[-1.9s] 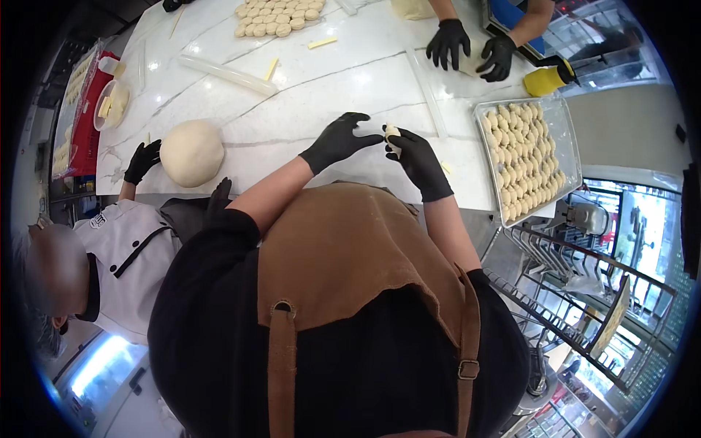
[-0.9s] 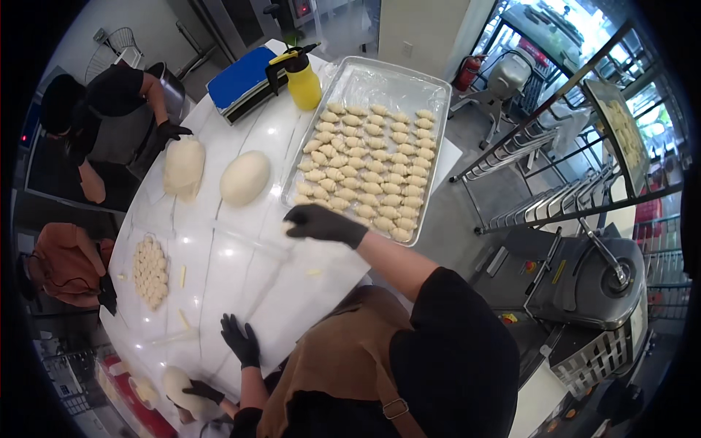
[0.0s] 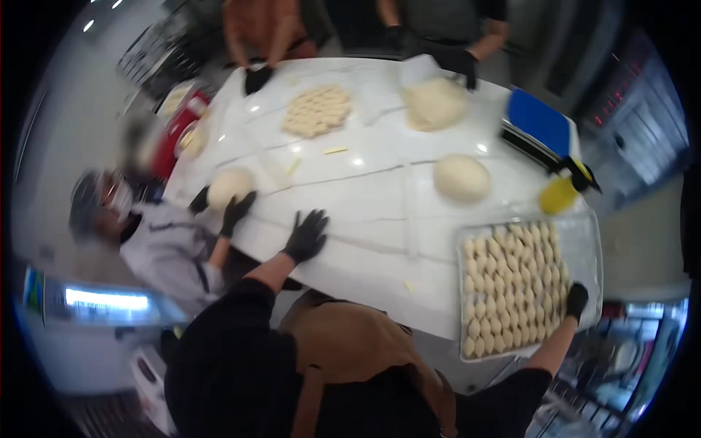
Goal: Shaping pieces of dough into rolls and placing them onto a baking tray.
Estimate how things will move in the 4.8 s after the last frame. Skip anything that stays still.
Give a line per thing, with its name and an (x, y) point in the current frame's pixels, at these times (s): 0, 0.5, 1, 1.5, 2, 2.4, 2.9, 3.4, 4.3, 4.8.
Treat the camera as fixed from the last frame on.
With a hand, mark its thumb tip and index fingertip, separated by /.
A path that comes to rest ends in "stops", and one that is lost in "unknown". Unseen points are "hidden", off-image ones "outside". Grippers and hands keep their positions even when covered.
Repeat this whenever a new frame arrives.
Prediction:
shaped dough roll: (565, 290) hidden hidden hidden (563, 311) stops
small dough piece: hidden (291, 130) (309, 129) (319, 129) (308, 156) (291, 203) (323, 181) (320, 188) hidden hidden
left hand: (323, 238)/(326, 217) (317, 194)/(317, 183) (317, 122)/(327, 127) (334, 136)/(329, 133) (351, 233)/(355, 202) (297, 167)/(310, 141) (324, 192)/(341, 165) (320, 179)/(349, 156) (312, 174)/(359, 179) (317, 160)/(357, 178)
right hand: (565, 294)/(567, 290) (569, 264)/(577, 259) (432, 346)/(442, 338) (424, 342)/(432, 334) (352, 197)/(364, 176) (334, 167)/(347, 149) (358, 157)/(363, 141) (368, 161)/(379, 140) (348, 170)/(350, 164) (374, 171)/(374, 178)

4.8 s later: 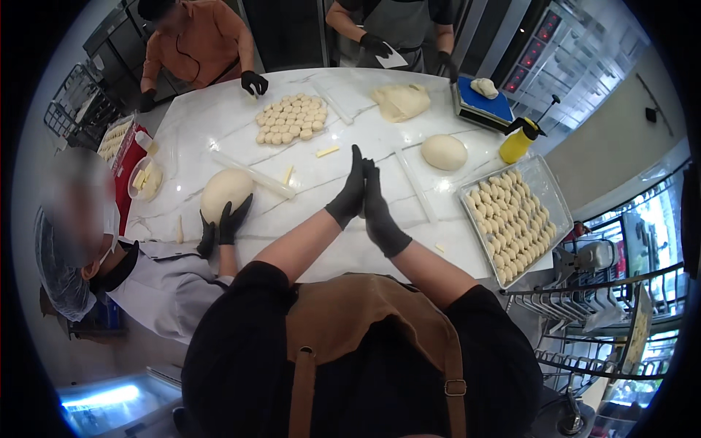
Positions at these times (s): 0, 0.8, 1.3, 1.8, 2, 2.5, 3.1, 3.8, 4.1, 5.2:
small dough piece: hidden (384, 205) (384, 207) (385, 208) (373, 210) (364, 229) stops
translucent white rolling pin: (416, 185) (416, 185) (416, 185) (416, 185) (416, 185) (416, 185) (416, 185) (411, 178) (380, 224) (349, 229)
left hand: (354, 150)/(380, 166) (370, 169)/(385, 181) (363, 166)/(384, 176) (376, 189)/(386, 191) (369, 201)/(374, 200) (368, 210)/(361, 211) (351, 216)/(353, 200) (368, 238)/(361, 202) (359, 231)/(358, 197) (351, 217)/(354, 201)
right hand: (405, 152)/(388, 164) (393, 158)/(377, 172) (381, 162)/(377, 160) (390, 177)/(392, 174) (381, 216)/(374, 220) (369, 233)/(362, 239) (439, 254)/(442, 245) (416, 202)/(425, 200) (398, 226)/(405, 220) (376, 256)/(381, 246)

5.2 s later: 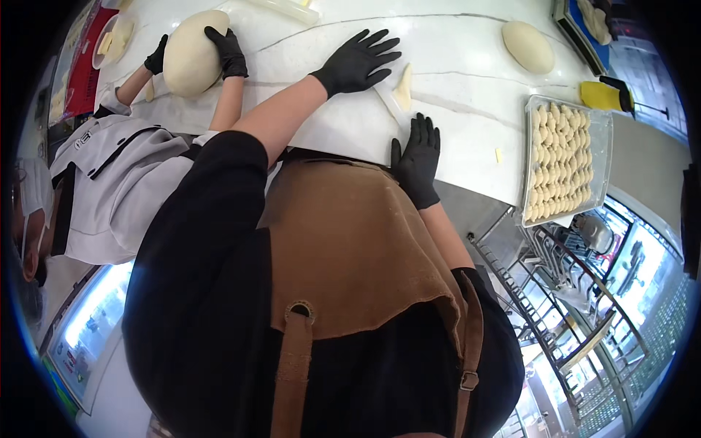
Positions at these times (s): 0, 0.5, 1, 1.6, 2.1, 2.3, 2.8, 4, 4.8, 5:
translucent white rolling pin: (391, 104) (402, 99) (405, 101) (410, 101) (402, 99) (409, 118) (406, 118) (422, 110) (409, 101) (429, 78)
left hand: (386, 72)/(396, 53) (367, 109)/(362, 89) (369, 110)/(368, 86) (404, 72)/(411, 53) (366, 106)/(374, 84) (374, 126)/(383, 107) (390, 91)/(397, 65) (405, 97)/(406, 89) (416, 64)/(417, 63) (423, 64)/(424, 63)
right hand: (406, 133)/(416, 123) (432, 91)/(422, 68) (431, 89)/(424, 65) (419, 129)/(434, 121) (436, 100)/(431, 75) (433, 129)/(435, 102) (412, 136)/(424, 131) (361, 118)/(391, 94) (365, 113)/(389, 89) (383, 62)/(407, 40)

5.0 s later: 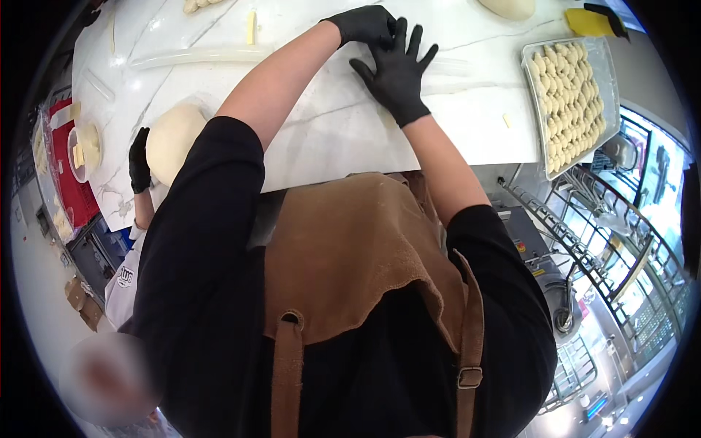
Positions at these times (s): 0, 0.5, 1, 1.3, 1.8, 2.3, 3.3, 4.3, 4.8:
small dough piece: (388, 87) (391, 110) (389, 52) (386, 86) (384, 78) stops
translucent white rolling pin: (407, 66) (409, 53) (394, 61) (403, 22) (414, 7) (446, 47) stops
small pale yellow butter strip: (506, 120) (506, 120) (506, 120) (506, 120) (504, 120) (503, 119) (386, 111) stops
left hand: (395, 50)/(395, 47) (390, 40)/(387, 33) (394, 32)/(390, 31) outside (425, 97)/(407, 56) (388, 80)/(374, 50) (385, 121)/(371, 70) (381, 110)/(374, 58) (382, 114)/(375, 64)
right hand: (353, 63)/(367, 30) (352, 51)/(367, 19) (356, 78)/(368, 46) (349, 3)/outside (435, 33)/(437, 19) (500, 120)/(505, 113) (399, 105)/(398, 103) (394, 112)/(393, 61) (393, 119)/(392, 71)

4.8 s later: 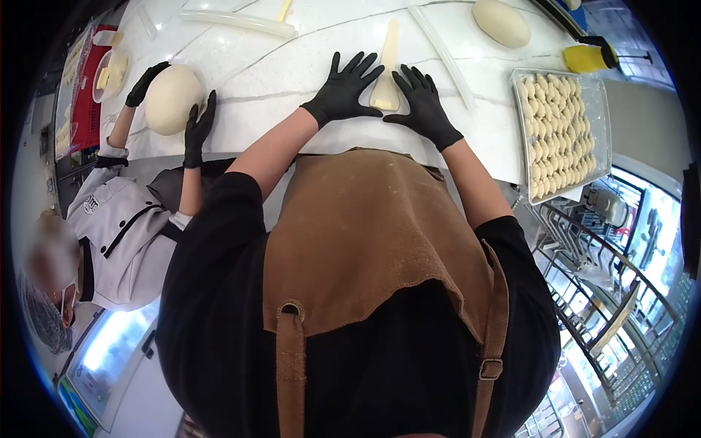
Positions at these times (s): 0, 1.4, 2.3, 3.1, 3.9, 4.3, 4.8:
small dough piece: (387, 77) (388, 66) (388, 71) (388, 58) (387, 63) (394, 41) (391, 58)
left hand: (377, 112)/(381, 66) (379, 97)/(377, 94) (370, 101)/(374, 90) (398, 132)/(385, 90) (347, 36)/(325, 11) (339, 81)/(325, 61) (383, 64)/(379, 56)
right hand: (386, 118)/(394, 73) (394, 101)/(392, 95) (398, 105)/(397, 89) (373, 123)/(389, 92) (389, 88)/(386, 68) (401, 40)/(401, 31) (401, 48)/(390, 47)

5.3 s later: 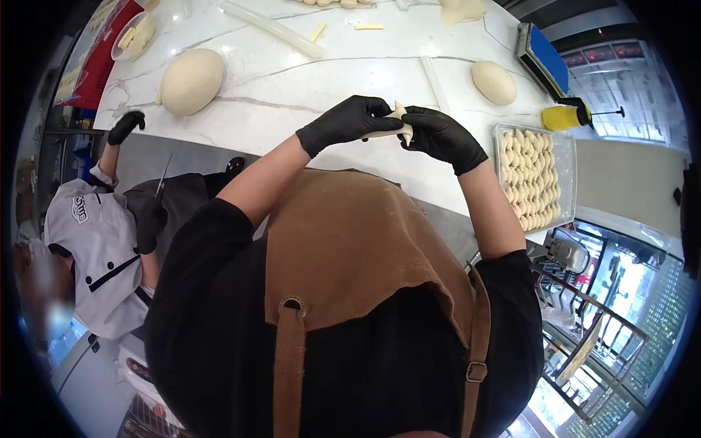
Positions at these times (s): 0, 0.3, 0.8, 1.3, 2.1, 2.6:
small dough piece: (399, 124) (398, 129) (401, 126) (415, 130) (428, 123) (433, 119)
left hand: (396, 125)/(384, 129) (391, 125)/(381, 134) (391, 129)/(378, 138) (399, 129)/(387, 134) (409, 129)/(401, 132) (407, 114)/(405, 121)
right hand: (408, 119)/(395, 119) (411, 123)/(399, 123) (414, 125)/(401, 119) (426, 130)/(409, 121) (438, 132)/(421, 120) (442, 120)/(427, 107)

